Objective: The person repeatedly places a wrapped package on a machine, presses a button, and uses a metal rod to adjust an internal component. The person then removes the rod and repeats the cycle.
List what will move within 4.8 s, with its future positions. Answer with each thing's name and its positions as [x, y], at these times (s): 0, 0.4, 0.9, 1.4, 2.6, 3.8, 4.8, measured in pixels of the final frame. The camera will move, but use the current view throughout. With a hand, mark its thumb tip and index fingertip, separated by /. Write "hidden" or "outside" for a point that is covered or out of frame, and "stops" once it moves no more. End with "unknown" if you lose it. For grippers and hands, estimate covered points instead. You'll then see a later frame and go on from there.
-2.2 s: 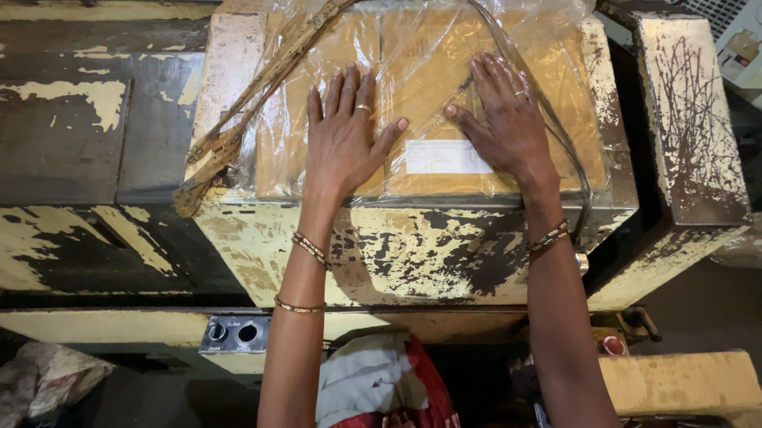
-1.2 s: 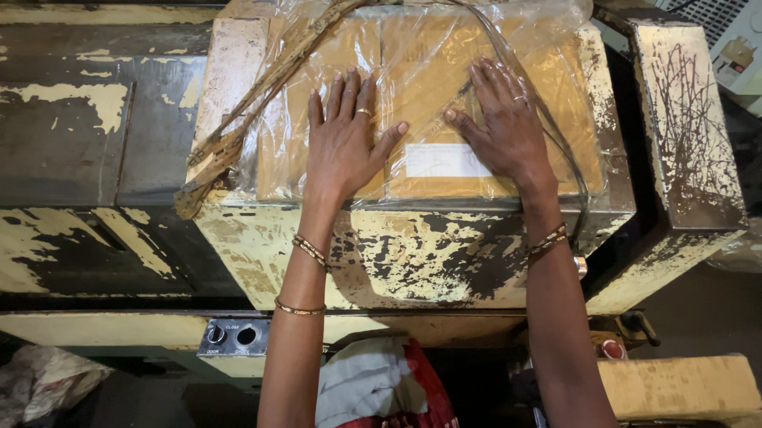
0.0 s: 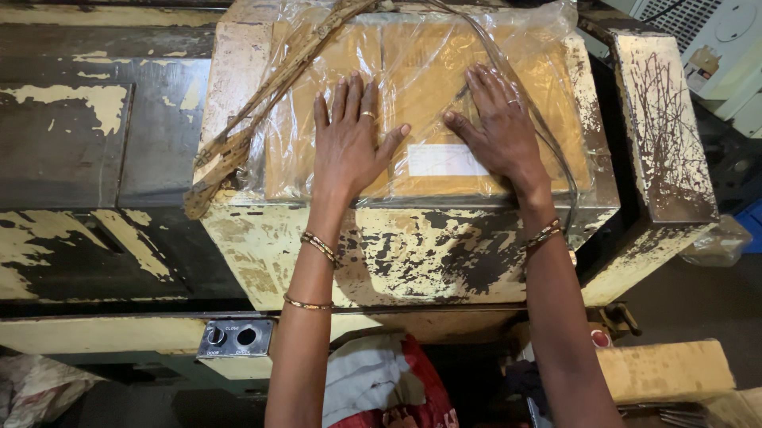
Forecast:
sliding machine door with plastic-wrapped cardboard cover: [412, 145] [412, 145] [412, 145] [412, 145] [362, 157] [409, 155] [423, 153]
short metal rod: hidden hidden hidden hidden [678, 349] [490, 149] [497, 150]
left hand: [407, 126]/[367, 80] [413, 130]/[376, 83] [384, 138]/[356, 128] [542, 271]/[526, 258] [478, 264]/[472, 278] [475, 275]/[470, 290] [473, 275]/[467, 293]
right hand: [445, 119]/[471, 73] [452, 120]/[477, 71] [591, 289]/[608, 290] outside/[605, 426] [665, 336]/[635, 330] [486, 145]/[479, 143] [504, 146]/[488, 146]

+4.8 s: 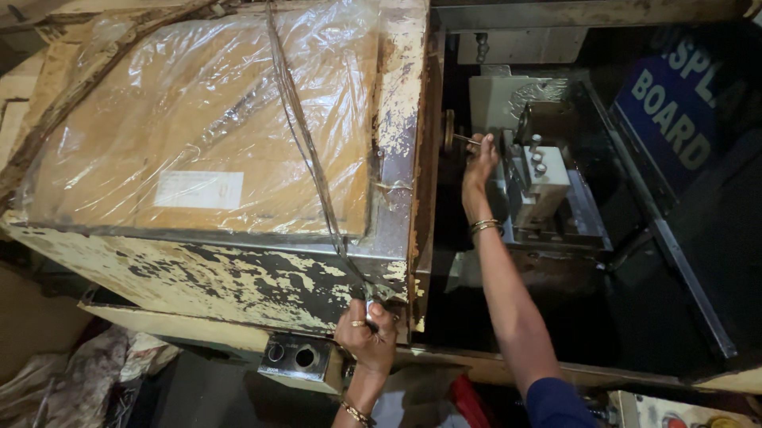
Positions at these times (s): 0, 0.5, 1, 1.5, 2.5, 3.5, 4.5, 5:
sliding machine door with plastic-wrapped cardboard cover: [214, 164] [218, 162] [225, 176] [223, 181] [223, 181] [327, 184] [126, 181] outside
short metal rod: [467, 140] [463, 133] [466, 134] [470, 135] [461, 139] [436, 123] hidden hidden
black rotary selector knob: [275, 352] [275, 352] [275, 352] [278, 344] [271, 351] hidden [153, 343] [153, 343]
left hand: [371, 302]/[372, 323] [373, 302]/[370, 319] [384, 299]/[381, 313] [288, 344]/[280, 336] [271, 345]/[272, 345] [349, 302]/[341, 309] [440, 322]/[449, 328] [370, 330]/[369, 322]
right hand: [491, 133]/[476, 135] [474, 125]/[464, 130] [473, 135]/[470, 136] [474, 122]/[473, 125] [464, 151]/[463, 134] [630, 405]/[666, 408] outside outside/[506, 421]

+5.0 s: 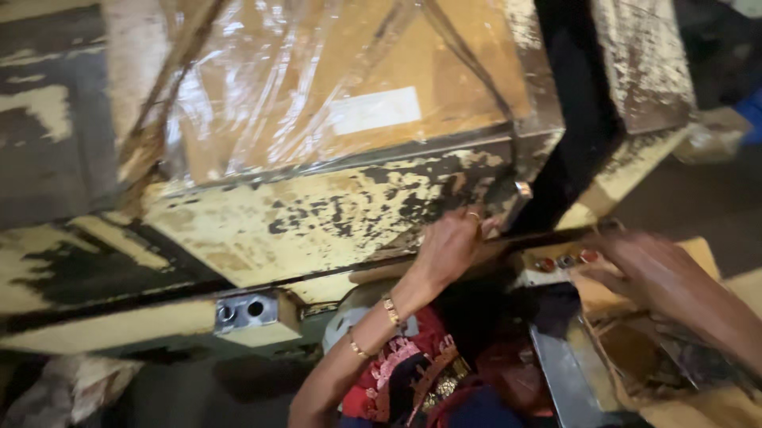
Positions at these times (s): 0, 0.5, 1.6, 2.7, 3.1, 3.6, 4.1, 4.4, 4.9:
left hand: [488, 220]/[474, 220] [346, 72]/[290, 29] [352, 74]/[296, 34] unknown
right hand: [593, 274]/[588, 257] [394, 59]/outside [401, 68]/[421, 7] stops

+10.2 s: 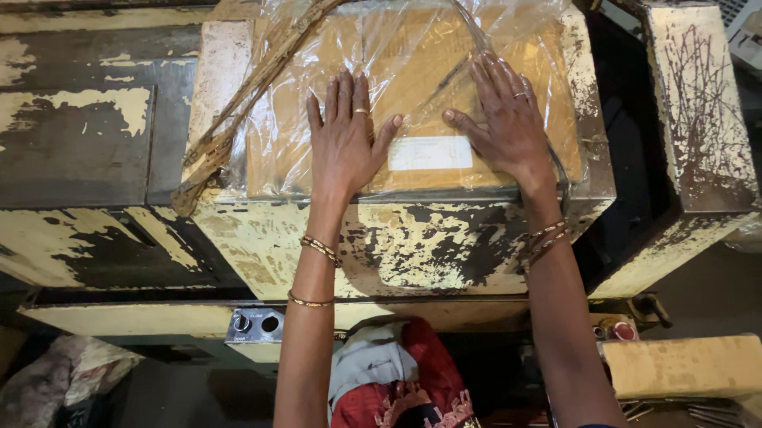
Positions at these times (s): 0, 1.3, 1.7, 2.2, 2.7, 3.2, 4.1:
sliding machine door with plastic-wrapped cardboard cover: [401, 140] [401, 140] [389, 155] [348, 132] [317, 139] [323, 138] [328, 141]
short metal rod: hidden hidden hidden hidden [698, 341] [514, 163] [497, 124]
left hand: [397, 116]/[355, 76] [534, 264]/[522, 255] [557, 259]/[555, 280] [486, 255]/[493, 284] [465, 249]/[456, 255] [468, 252]/[460, 260] [468, 259]/[463, 272]
right hand: [447, 115]/[476, 62] [614, 400]/[632, 408] outside/[635, 422] [681, 411]/[692, 426] [718, 338]/[699, 341] [534, 162]/[520, 160] [508, 119]/[496, 119]

